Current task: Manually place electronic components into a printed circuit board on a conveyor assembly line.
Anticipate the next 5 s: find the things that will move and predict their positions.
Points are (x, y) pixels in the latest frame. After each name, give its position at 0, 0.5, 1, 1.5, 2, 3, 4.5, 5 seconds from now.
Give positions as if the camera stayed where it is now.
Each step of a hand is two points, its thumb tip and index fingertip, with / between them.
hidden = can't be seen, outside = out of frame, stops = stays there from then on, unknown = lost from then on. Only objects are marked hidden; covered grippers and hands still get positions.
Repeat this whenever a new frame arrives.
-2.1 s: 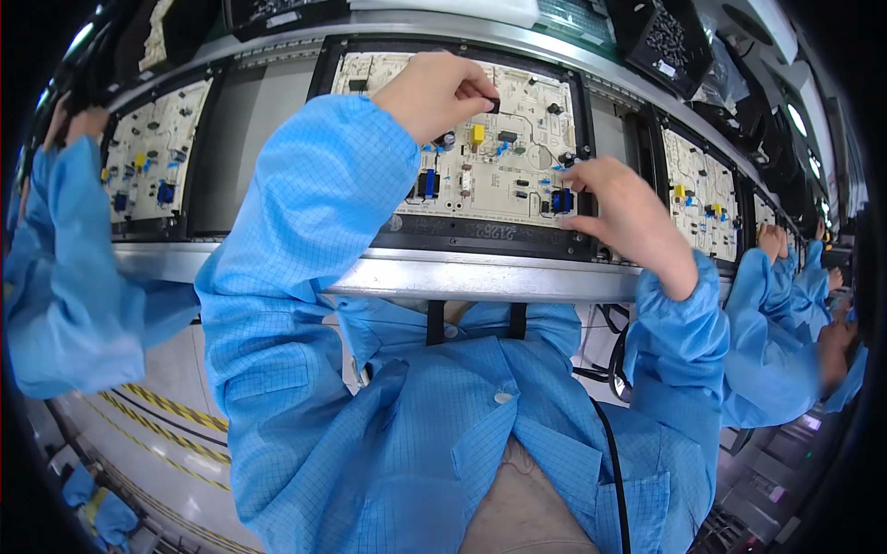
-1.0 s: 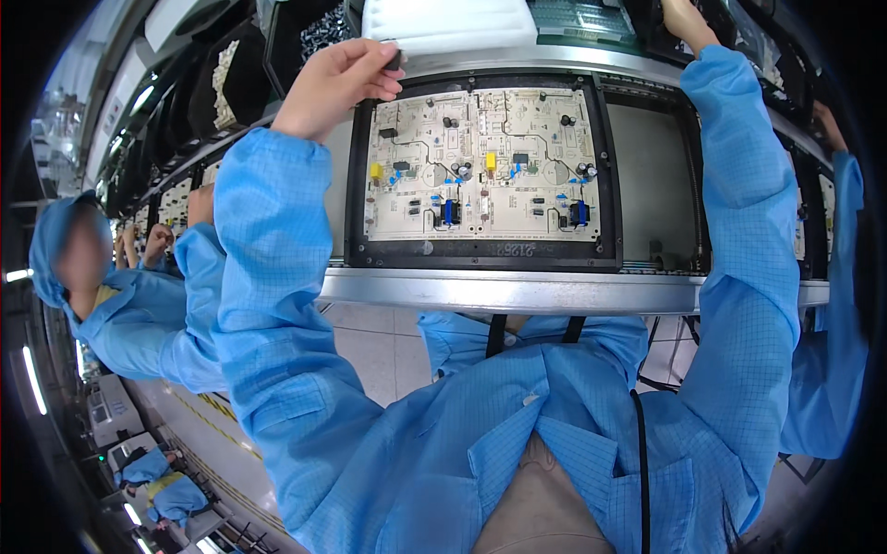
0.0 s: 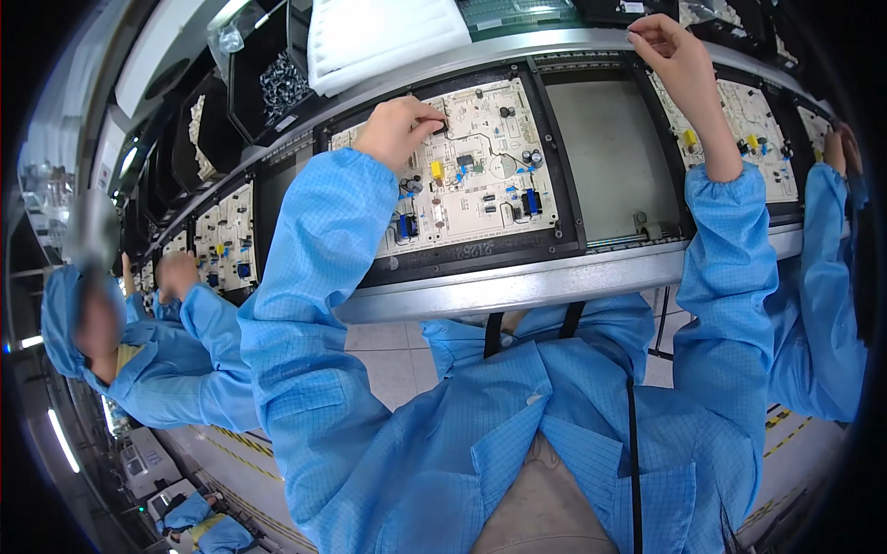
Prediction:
black cylindrical capacitor: (631, 33) (630, 41) (631, 47) (719, 89) (717, 97) hidden hidden hidden
small dark capacitor: hidden hidden hidden hidden hidden (304, 55) (571, 106) (577, 107)
left hand: (436, 126)/(439, 117) (437, 124)/(439, 113) (438, 131)/(441, 117) (287, 70)/(283, 73) (303, 82)/(299, 80) (300, 59)/(303, 56) (561, 94)/(580, 114) (566, 98)/(587, 102)
right hand: (635, 37)/(635, 29) (632, 44)/(632, 36) (638, 49)/(635, 39) (718, 91)/(719, 87) (723, 102)/(719, 93) outside (667, 96)/(667, 89) (670, 102)/(670, 92)

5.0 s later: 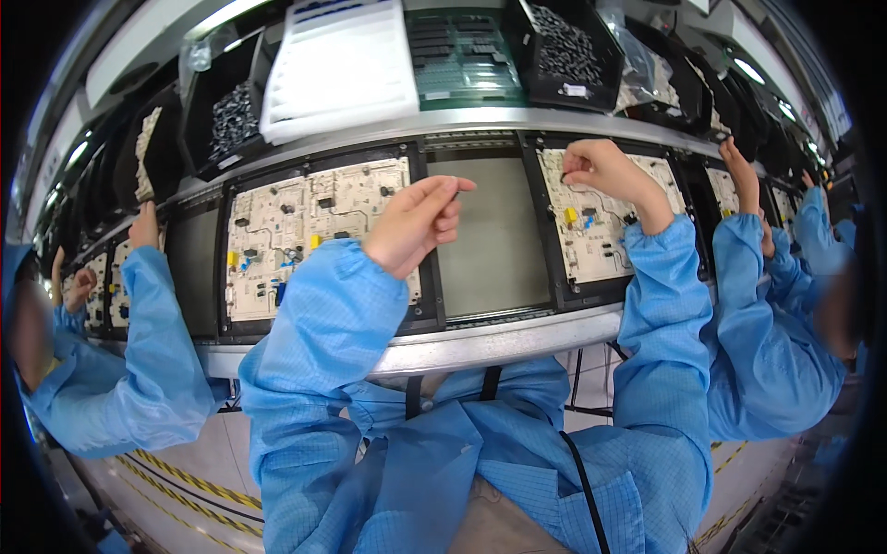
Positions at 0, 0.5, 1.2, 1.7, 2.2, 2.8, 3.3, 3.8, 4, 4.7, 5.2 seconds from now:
small dark capacitor: (459, 190) hidden hidden (546, 260) (609, 255) (599, 252) (598, 250) (598, 252) (607, 251) (613, 238) (613, 238)
blue transformer: hidden hidden (300, 105) (674, 173) (670, 218) (672, 222) (672, 220) (674, 220) (675, 220) (660, 241) (633, 256)
left hand: (449, 180)/(471, 184) (463, 205)/(463, 194) (473, 220)/(477, 199) (545, 269)/(546, 251) (612, 269)/(609, 255) (604, 265)/(599, 248) (601, 262)/(598, 247) (603, 262)/(599, 247) (612, 261)/(607, 249) (529, 132)/(501, 122) (368, 68)/(351, 52)
right hand: (569, 181)/(571, 171) (363, 80)/(360, 74) (315, 109)/(314, 95) (669, 177)/(672, 169) (667, 224)/(674, 216) (669, 230)/(676, 221) (669, 229)/(675, 219) (670, 229)/(677, 219) (671, 228)/(677, 218) (652, 250)/(659, 230) (623, 270)/(635, 246)

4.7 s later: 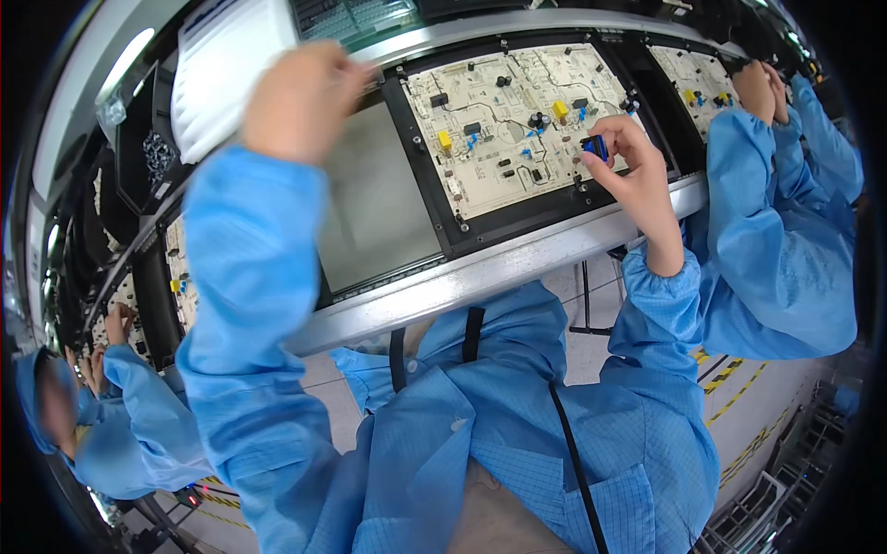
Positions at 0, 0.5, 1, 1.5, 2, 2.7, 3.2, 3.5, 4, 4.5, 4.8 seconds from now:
blue transformer: (595, 147) (546, 173) (549, 168) (549, 158) (546, 163) stops
black cylindrical capacitor: hidden hidden hidden hidden hidden hidden hidden hidden hidden (574, 24) (587, 58)
small dark capacitor: hidden hidden hidden hidden hidden hidden hidden hidden hidden (220, 80) (358, 74)
left hand: (371, 70)/(345, 72) (243, 67)/(227, 59) (251, 63)/(236, 53) (258, 61)/(242, 49) (260, 56)/(244, 43) (192, 126)/(182, 125) (193, 128)/(187, 127) (187, 129)/(180, 131) (174, 124)/(169, 123) (212, 94)/(216, 78) (349, 85)/(348, 73)
right hand: (588, 160)/(590, 133) (541, 194)/(547, 161) (552, 189)/(553, 153) (561, 182)/(555, 146) (561, 186)/(553, 150) (560, 177)/(555, 153) outside outside outside (582, 27)/(576, 21) (593, 66)/(584, 56)

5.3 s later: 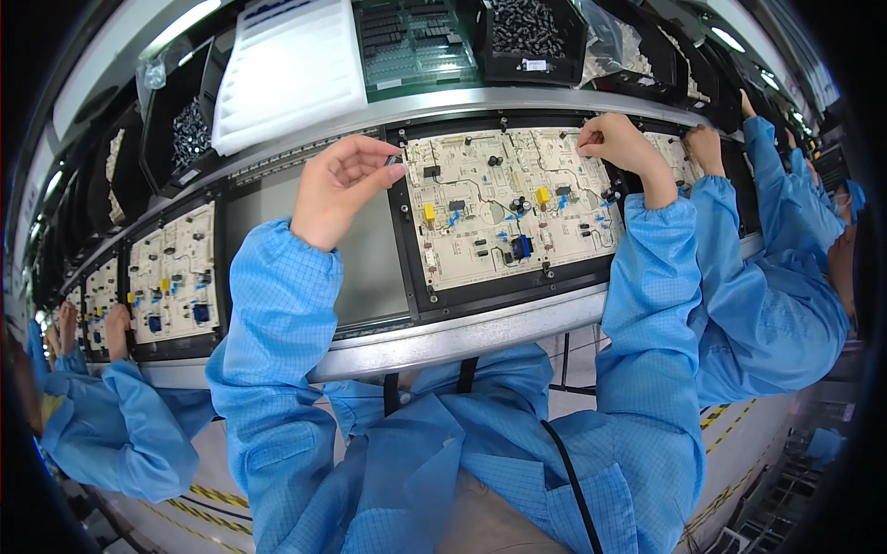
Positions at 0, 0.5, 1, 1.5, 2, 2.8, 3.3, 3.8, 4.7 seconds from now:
small dark capacitor: (399, 159) (444, 218) (438, 258) (419, 262) (455, 169) (457, 160) (544, 222) (580, 237) (568, 231)
black rectangular component: hidden hidden hidden (488, 56) (527, 150) (528, 157) stops
left hand: (396, 173)/(394, 153) (436, 228)/(434, 211) (433, 265)/(433, 250) (420, 271)/(417, 254) (464, 185)/(459, 167) (467, 169)/(461, 154) (549, 233)/(549, 212) (583, 244)/(580, 232) (576, 239)/(571, 227)
right hand: (584, 153)/(582, 145) (519, 87)/(514, 79) (454, 39)/(456, 39) (493, 61)/(497, 52) (527, 153)/(524, 145) (564, 31)/(570, 30) (567, 32)/(567, 30) (589, 46)/(580, 51) (600, 73)/(587, 75)

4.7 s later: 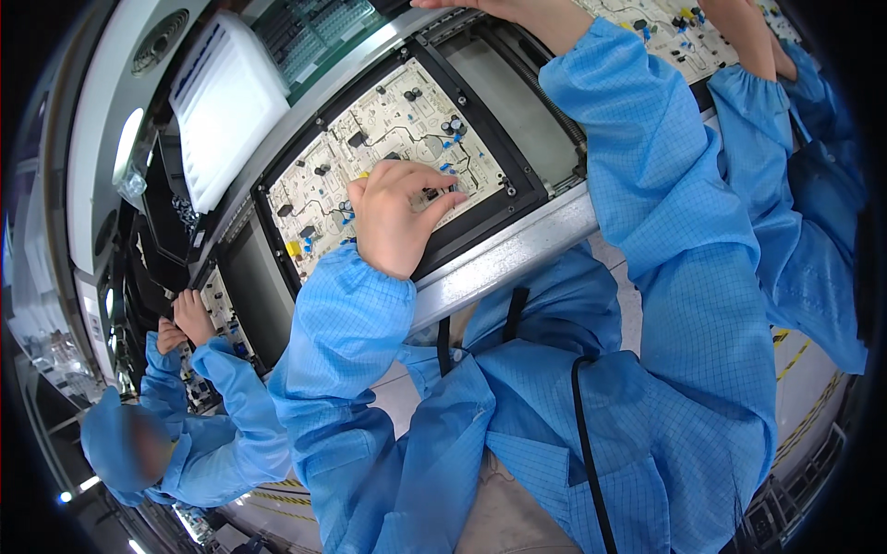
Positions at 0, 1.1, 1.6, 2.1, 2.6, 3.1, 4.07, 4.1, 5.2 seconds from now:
small dark capacitor: (453, 188) (428, 191) stops
black cylindrical capacitor: hidden outside outside outside (468, 3) outside (452, 8) (453, 8) (639, 121)
blue transformer: hidden hidden hidden (203, 47) (229, 72) (379, 141) (456, 163) (456, 164) (468, 176)
left hand: (457, 199)/(446, 186) (245, 57)/(239, 69) (233, 40)/(216, 45) (218, 42)/(198, 50) (264, 78)/(233, 54) (400, 161)/(373, 125) (456, 179)/(446, 157) (457, 181)/(446, 159) (194, 129)/(191, 123)
right hand: outside outside outside outside outside outside outside/(448, 10) outside/(448, 11) (637, 122)/(644, 122)

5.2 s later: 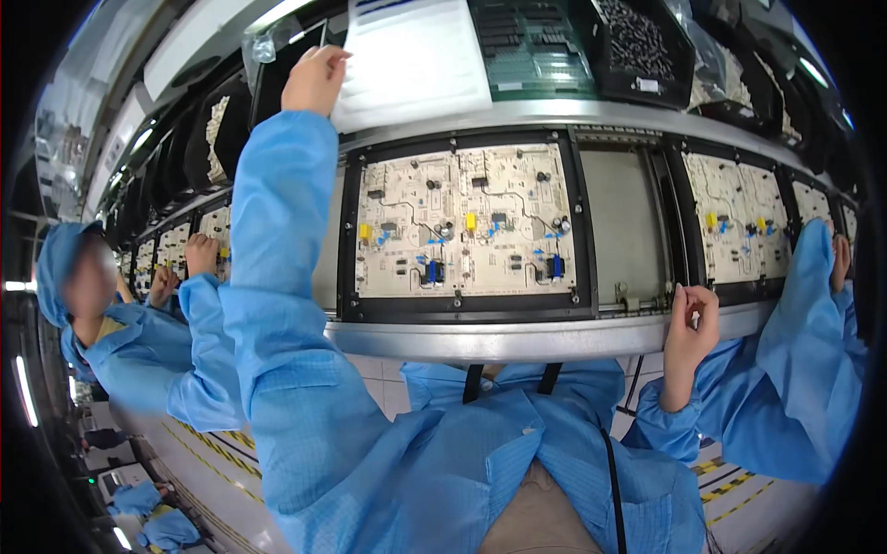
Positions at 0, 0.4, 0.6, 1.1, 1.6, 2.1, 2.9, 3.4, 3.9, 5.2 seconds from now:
black cylindrical capacitor: (683, 289) (699, 284) (700, 281) (711, 282) (692, 273) (679, 270) (701, 272) (706, 279) (709, 275) (729, 175)
small dark capacitor: hidden hidden hidden hidden (297, 119) (307, 158) (316, 163) (317, 162) (319, 161) (609, 226)
left hand: (342, 62)/(342, 55) (327, 89)/(315, 90) (330, 90)/(320, 90) (314, 79)/(310, 77) (300, 124)/(297, 111) (306, 164)/(304, 149) (310, 170)/(310, 155) (313, 171)/(313, 156) (316, 169)/(316, 154) (605, 239)/(614, 219)
right hand: (682, 290)/(687, 292) (697, 284)/(702, 286) (699, 283)/(702, 282) (707, 281)/(712, 282) (694, 278)/(696, 271) (684, 274)/(686, 268) (699, 278)/(702, 276) (712, 285)/(715, 278) (713, 276)/(718, 273) (734, 181)/(732, 173)

